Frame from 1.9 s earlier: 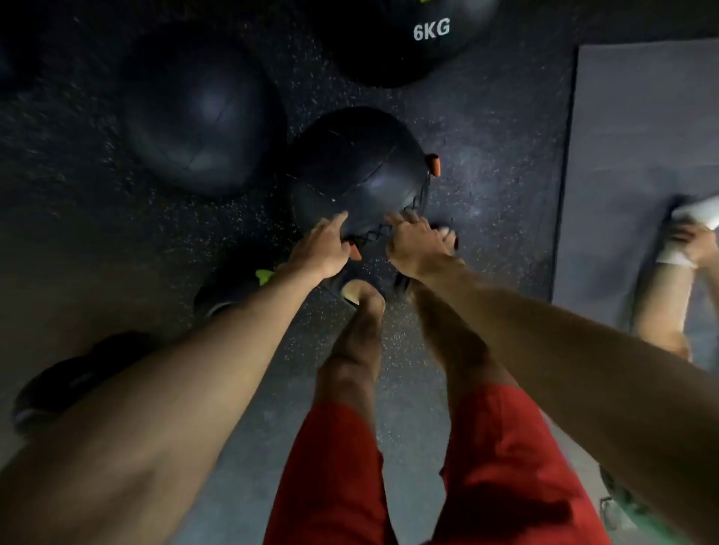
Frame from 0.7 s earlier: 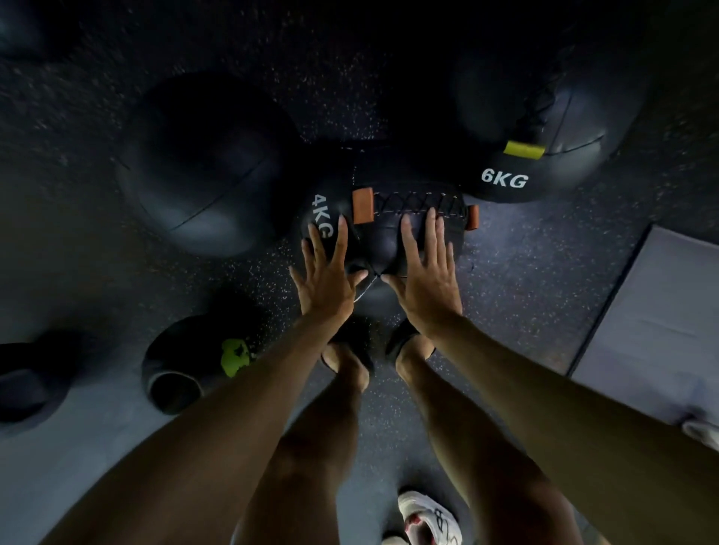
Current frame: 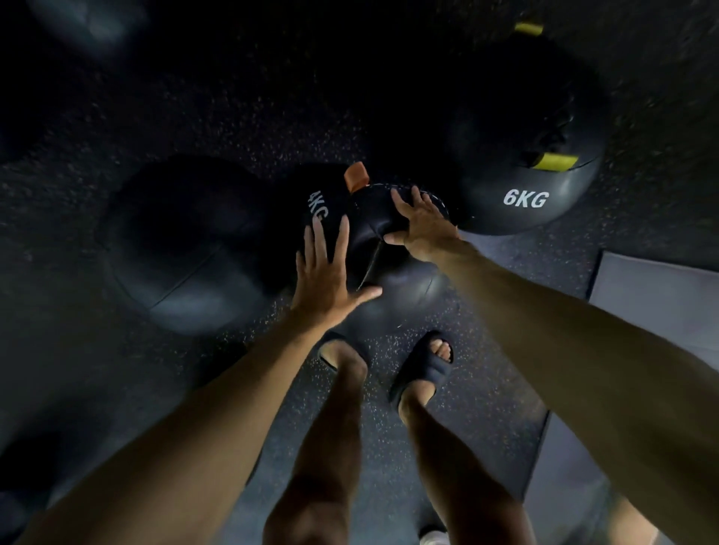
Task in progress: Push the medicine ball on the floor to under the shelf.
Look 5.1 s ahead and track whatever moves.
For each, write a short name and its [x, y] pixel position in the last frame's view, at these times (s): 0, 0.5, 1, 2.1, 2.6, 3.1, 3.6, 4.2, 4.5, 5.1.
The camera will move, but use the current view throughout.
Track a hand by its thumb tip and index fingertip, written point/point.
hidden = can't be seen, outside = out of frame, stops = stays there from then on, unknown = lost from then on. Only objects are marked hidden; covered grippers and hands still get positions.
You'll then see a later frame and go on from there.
black 4KG medicine ball with orange tabs: [376, 247] [366, 190] [362, 133] [388, 12] outside outside outside outside outside outside
left hand: [378, 279]/[340, 215] [353, 137]/[325, 110] [353, 98]/[318, 52] outside outside outside outside outside outside outside
right hand: [385, 236]/[394, 187] [373, 197]/[403, 156] [370, 46]/[393, 34] outside outside outside outside outside outside outside

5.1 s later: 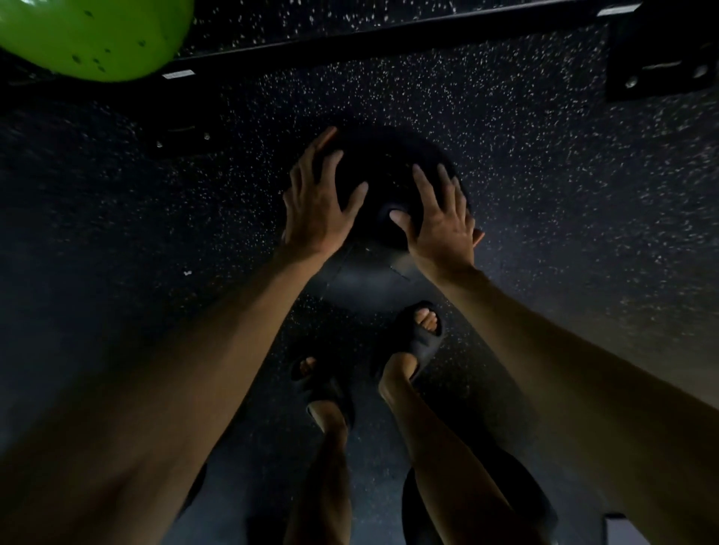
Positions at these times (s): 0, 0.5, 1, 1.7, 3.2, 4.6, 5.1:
black 4KG medicine ball with orange tabs: [379, 221] [394, 182] [395, 187] [354, 198] stops
black 6KG medicine ball with yellow tabs: [506, 500] [506, 500] [506, 500] [506, 500] [495, 541] [568, 458] [579, 423]
left hand: [363, 185]/[337, 154] [376, 154]/[335, 125] [373, 213]/[364, 170] outside outside [569, 497]/[525, 449] [576, 414]/[521, 379]
right hand: [394, 208]/[419, 168] [424, 181]/[448, 148] [436, 221]/[453, 191] outside outside [620, 454]/[631, 421] [608, 414]/[624, 379]

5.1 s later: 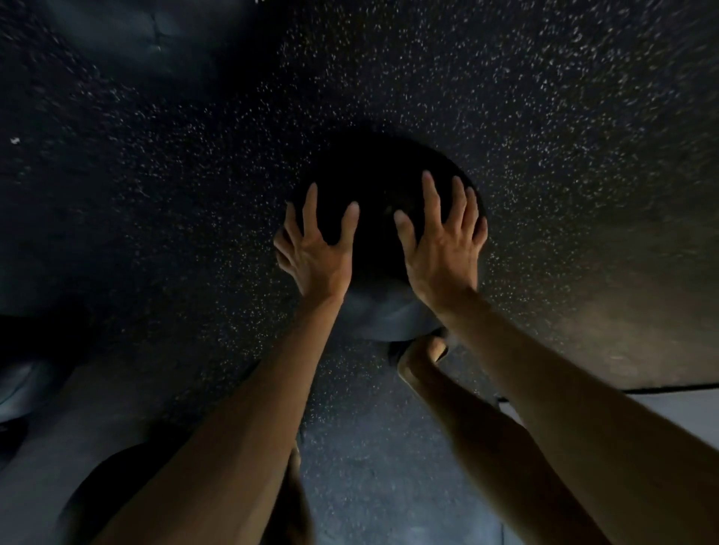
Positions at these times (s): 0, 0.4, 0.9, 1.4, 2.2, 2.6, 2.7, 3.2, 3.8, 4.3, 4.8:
black 6KG medicine ball with yellow tabs: [384, 236] [396, 192] [383, 144] [389, 109] [399, 41] outside outside outside stops
left hand: [352, 203]/[314, 185] [373, 142]/[352, 115] [329, 14]/[324, 35] [351, 25]/outside outside outside outside outside outside outside outside
right hand: [403, 210]/[433, 173] [435, 88]/[450, 88] [399, 61]/[424, 34] outside outside outside outside outside outside/[73, 167] outside outside

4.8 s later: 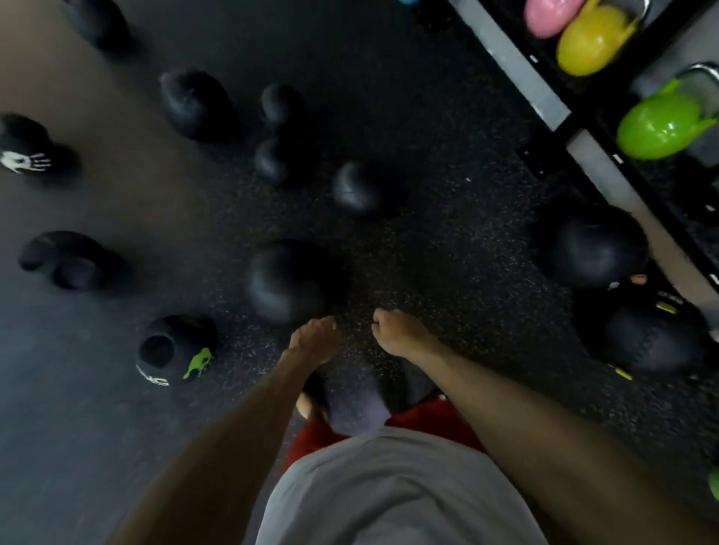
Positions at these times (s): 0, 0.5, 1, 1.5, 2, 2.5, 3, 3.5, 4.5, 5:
black 8KG medicine ball with red tabs: [289, 282] [289, 282] [289, 282] [289, 282] [299, 276] [330, 276] [346, 268] [370, 267] [413, 251] [433, 249]
left hand: [330, 331]/[327, 329] [236, 304]/[239, 302] [237, 256]/[236, 257] [251, 268]/[256, 267] [260, 266]/[273, 252] [302, 277]/[325, 244] [339, 263]/[362, 239] [355, 271]/[366, 245] [430, 234]/[431, 223] [437, 245]/[444, 225]
right hand: [368, 321]/[374, 323] [271, 303]/[280, 305] [269, 259]/[273, 266] [265, 285]/[283, 282] [272, 270]/[303, 283] [350, 266]/[368, 280] [334, 266]/[361, 272] [380, 268]/[405, 274] [402, 248]/[432, 255] [444, 256]/[467, 262]

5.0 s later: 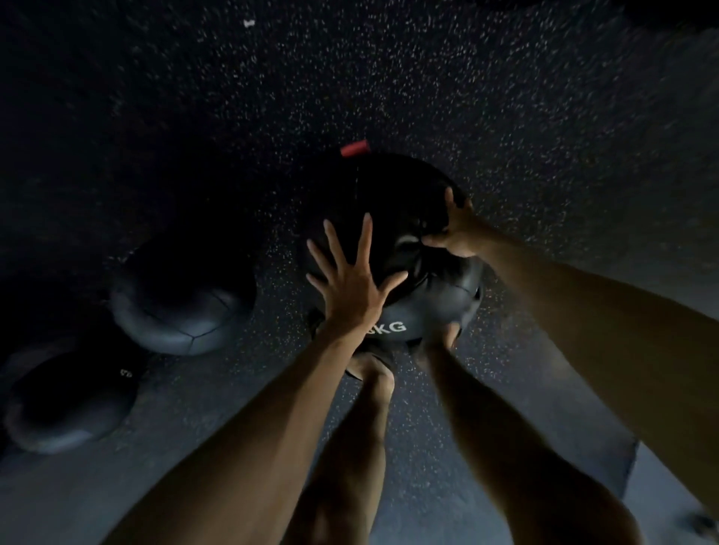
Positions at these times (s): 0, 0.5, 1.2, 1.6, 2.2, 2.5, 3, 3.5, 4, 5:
black 8KG medicine ball with red tabs: [393, 247] [395, 180] [394, 85] [389, 3] outside outside outside outside outside outside
left hand: [408, 269]/[364, 215] [389, 110]/[345, 87] [437, 36]/outside outside outside outside outside outside outside unknown
right hand: [420, 236]/[449, 186] [414, 157]/[438, 117] outside outside outside outside outside outside outside unknown

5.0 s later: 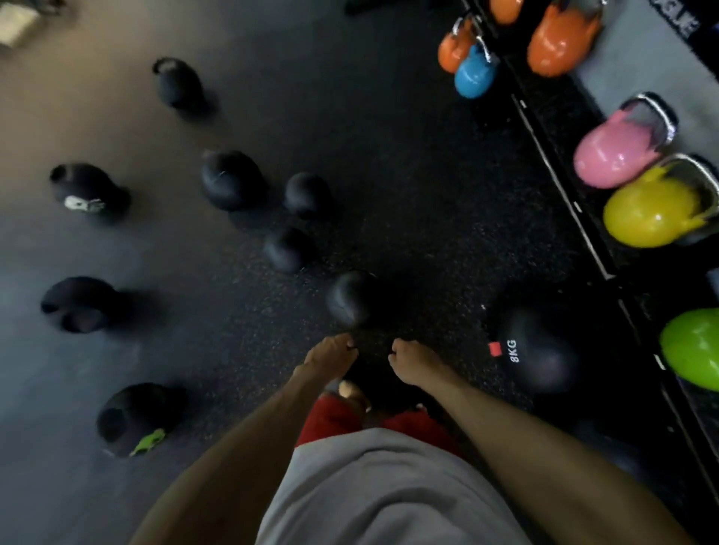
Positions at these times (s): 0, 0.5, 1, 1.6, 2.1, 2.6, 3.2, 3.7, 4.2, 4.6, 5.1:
small black 2KG medicine ball: [356, 299] [356, 299] [356, 299] [356, 299] [358, 299] [384, 289] [418, 269] [448, 271] [468, 271] [488, 272] [512, 270]
left hand: [347, 350]/[345, 347] [269, 353]/[272, 353] [261, 311]/[265, 311] [315, 285]/[313, 287] [337, 288]/[345, 278] [354, 279]/[373, 275] [416, 252]/[430, 244] [439, 266]/[457, 258] [452, 263]/[464, 258] [484, 255]/[501, 258] [490, 261]/[495, 267]
right hand: [386, 352]/[392, 351] [307, 342]/[319, 344] [300, 326]/[303, 331] [326, 307]/[332, 308] [332, 310]/[352, 304] [392, 282]/[408, 286] [405, 272]/[425, 265] [431, 276]/[449, 275] [443, 268]/[464, 272] [488, 273]/[505, 277] [473, 283]/[474, 288]

